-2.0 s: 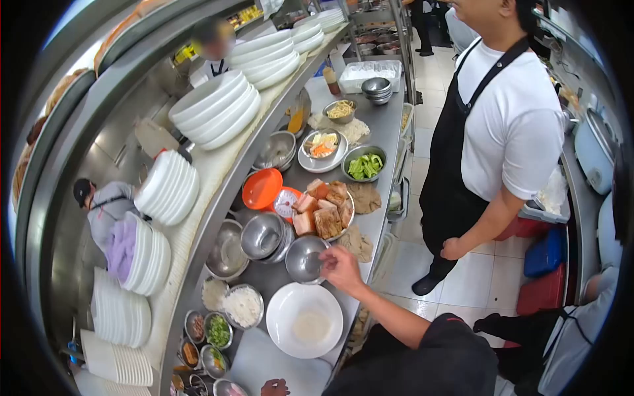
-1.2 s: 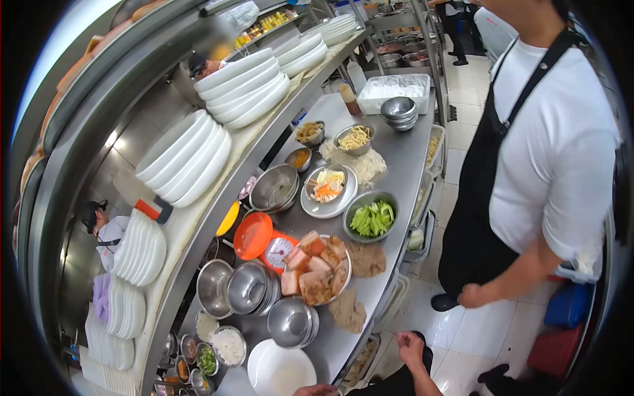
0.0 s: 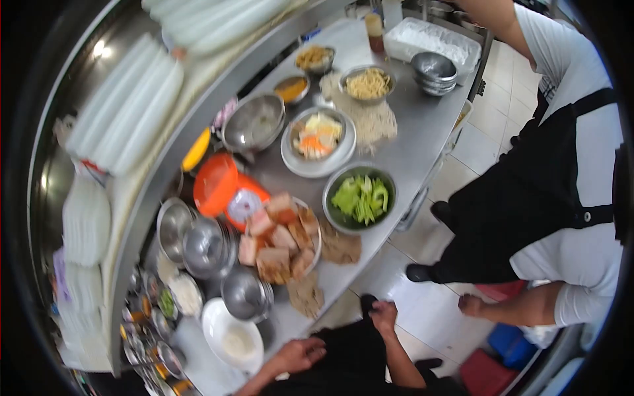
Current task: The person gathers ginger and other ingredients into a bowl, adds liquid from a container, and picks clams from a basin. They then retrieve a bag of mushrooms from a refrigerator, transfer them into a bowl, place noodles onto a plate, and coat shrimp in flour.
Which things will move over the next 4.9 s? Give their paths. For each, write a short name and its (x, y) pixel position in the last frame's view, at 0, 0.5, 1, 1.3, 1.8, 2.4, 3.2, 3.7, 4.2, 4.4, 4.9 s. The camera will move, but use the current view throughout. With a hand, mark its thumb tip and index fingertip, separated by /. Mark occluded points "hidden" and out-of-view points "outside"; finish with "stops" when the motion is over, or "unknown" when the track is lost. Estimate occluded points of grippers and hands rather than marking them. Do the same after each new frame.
large steel colander: hidden hidden hidden (132, 367) (132, 367) (132, 367) (138, 354) (134, 365) outside (165, 392) (181, 355)
fried tofu pieces: hidden hidden hidden (132, 373) (132, 373) (132, 373) (142, 357) (138, 367) outside (173, 395) (187, 359)
left hand: (324, 351)/(322, 343) (286, 357)/(287, 350) (217, 376)/(216, 374) (221, 386)/(222, 386) (216, 380)/(220, 383) (201, 389)/(206, 388) (146, 368)/(145, 366) (139, 376)/(139, 375) outside outside (172, 379)/(167, 371)
right hand: (373, 310)/(375, 304) (380, 288)/(380, 285) (317, 312)/(315, 308) (299, 335)/(298, 329) (288, 345)/(291, 341) (212, 366)/(213, 365) (195, 378)/(195, 377) (197, 381)/(197, 379) (240, 379)/(240, 376) (280, 376)/(282, 373) (267, 354)/(268, 349)

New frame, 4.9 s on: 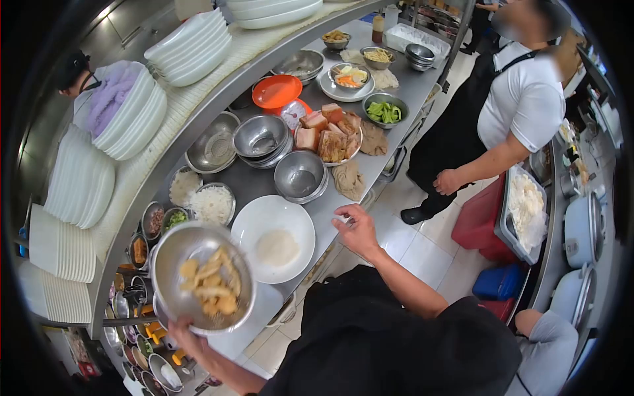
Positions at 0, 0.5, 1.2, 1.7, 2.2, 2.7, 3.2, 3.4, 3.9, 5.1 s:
large steel colander: (203, 277) (315, 84) (343, 46) (320, 62) (255, 203) (156, 365) (111, 375) (102, 358) (109, 340) (109, 340)
fried tofu pieces: (210, 282) (314, 88) (346, 62) (345, 75) stops
left hand: (187, 317)/(180, 307) (293, 95)/(294, 86) (330, 52)/(331, 53) (311, 61)/(308, 57) (232, 245)/(225, 236) (173, 395)/(171, 395) (126, 384)/(127, 386) (112, 364)/(114, 365) (114, 360)/(119, 359) (279, 352)/(275, 350)
right hand: (338, 218)/(339, 211) (357, 89)/(362, 75) (337, 69)/(336, 59) (338, 71)/(337, 64) (358, 113)/(363, 115) (262, 251)/(263, 249) (210, 325)/(211, 325) (217, 335)/(218, 333) (215, 343)/(217, 339) (306, 305)/(307, 301)

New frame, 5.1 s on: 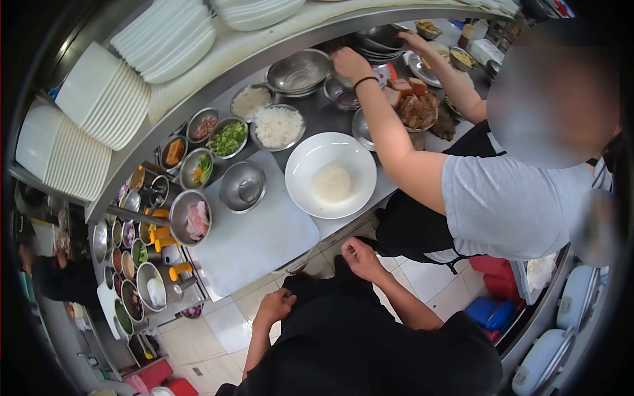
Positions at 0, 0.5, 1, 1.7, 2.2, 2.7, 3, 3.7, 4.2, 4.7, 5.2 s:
small steel mixing bowl: (365, 129) (365, 129) (365, 129) (365, 129) (376, 124) (282, 165) (168, 289) (136, 332) (131, 322) (135, 321) (129, 318)
left hand: (294, 294)/(289, 292) (270, 305)/(266, 303) (248, 300)/(247, 299) (249, 290)/(247, 289) (276, 253)/(272, 258) (220, 251)/(237, 257) (164, 309)/(161, 303) (141, 346)/(139, 345) (134, 336)/(132, 336) (139, 336)/(137, 338) (131, 330)/(131, 332)
right hand: (345, 250)/(346, 247) (349, 292)/(350, 288) (267, 254)/(269, 244) (342, 154)/(345, 149) (388, 148)/(386, 138) (302, 190)/(298, 183) (158, 292)/(149, 291) (130, 266)/(131, 264) (122, 261)/(124, 259) (124, 261)/(125, 259) (105, 266)/(106, 266)

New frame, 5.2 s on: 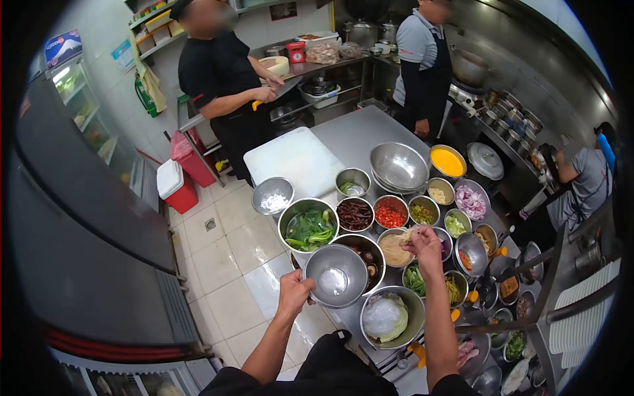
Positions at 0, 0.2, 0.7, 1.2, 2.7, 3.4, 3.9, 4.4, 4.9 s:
small steel mixing bowl: (335, 275) (364, 271) (440, 237) (433, 204) (442, 207) (443, 272) outside hidden hidden
pinch of ginger strips: (406, 237) (362, 267) (432, 238) (423, 205) (432, 208) (468, 348) outside hidden hidden
green scallion pieces: hidden hidden (469, 225) (451, 223) (433, 216) (459, 353) outside hidden hidden
golden garlic cloves: hidden hidden hidden hidden (480, 237) (466, 290) outside hidden hidden
left hand: (315, 280)/(312, 281) (341, 273)/(338, 274) (414, 230)/(416, 230) (414, 202)/(418, 200) (425, 206)/(427, 205) (429, 254)/(433, 252) outside unknown
right hand: (411, 231)/(410, 230) (387, 262)/(387, 251) (482, 240)/(482, 239) (448, 224)/(449, 219) (477, 237)/(479, 236) (463, 293)/(466, 293) unknown

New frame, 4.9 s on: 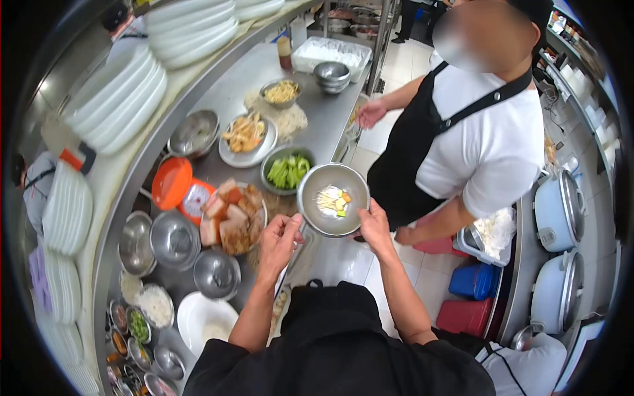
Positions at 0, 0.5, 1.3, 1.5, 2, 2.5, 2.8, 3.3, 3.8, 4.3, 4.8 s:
small steel mixing bowl: (334, 200) (368, 103) (403, 33) (416, 20) (407, 2) (398, 6) (394, 6) outside outside outside outside
pinch of ginger strips: (327, 202) (361, 106) (396, 37) (410, 24) (404, 5) (395, 7) (390, 8) outside outside outside outside
green scallion pieces: (341, 207) (372, 109) (403, 36) (416, 22) (407, 2) (398, 3) (392, 4) outside outside outside outside
golden garlic cloves: (345, 198) (374, 104) (401, 32) (413, 19) outside (399, 1) (394, 3) outside outside outside outside
left hand: (297, 216)/(296, 226) (304, 158)/(302, 164) (328, 31)/(323, 31) (342, 7)/(338, 6) outside outside outside outside outside outside outside
right hand: (358, 206)/(354, 196) (386, 106)/(381, 105) (413, 25)/(411, 29) (423, 12)/(422, 16) outside outside outside outside outside outside outside

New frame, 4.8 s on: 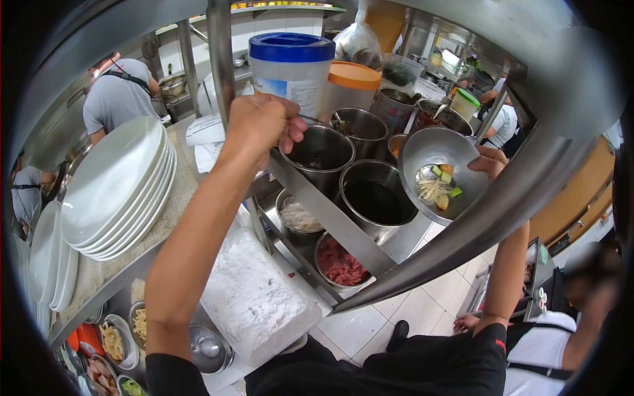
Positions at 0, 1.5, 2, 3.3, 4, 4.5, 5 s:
small steel mixing bowl: (443, 175) (431, 162) (477, 178) (469, 189) (449, 172) (438, 264) (413, 343)
pinch of ginger strips: (431, 189) (418, 176) (465, 195) (456, 206) (435, 191) hidden hidden
green scallion pieces: (445, 177) (433, 166) (476, 187) (467, 197) (444, 179) hidden hidden
golden garlic cloves: (447, 169) (434, 158) (477, 179) (468, 189) (444, 169) hidden hidden
metal spoon: (329, 124) (365, 125) (373, 191) (386, 163) (424, 163) hidden hidden
left hand: (297, 105)/(298, 110) (327, 129)/(331, 127) (373, 159)/(373, 162) (357, 129)/(355, 134) (393, 177)/(411, 168) (392, 156)/(388, 151) (143, 361)/(135, 354)
right hand: (482, 168)/(480, 162) (468, 161)/(465, 148) (510, 184)/(509, 175) (499, 192)/(497, 184) (477, 169)/(477, 157) (506, 212)/(505, 202) (426, 352)/(421, 350)

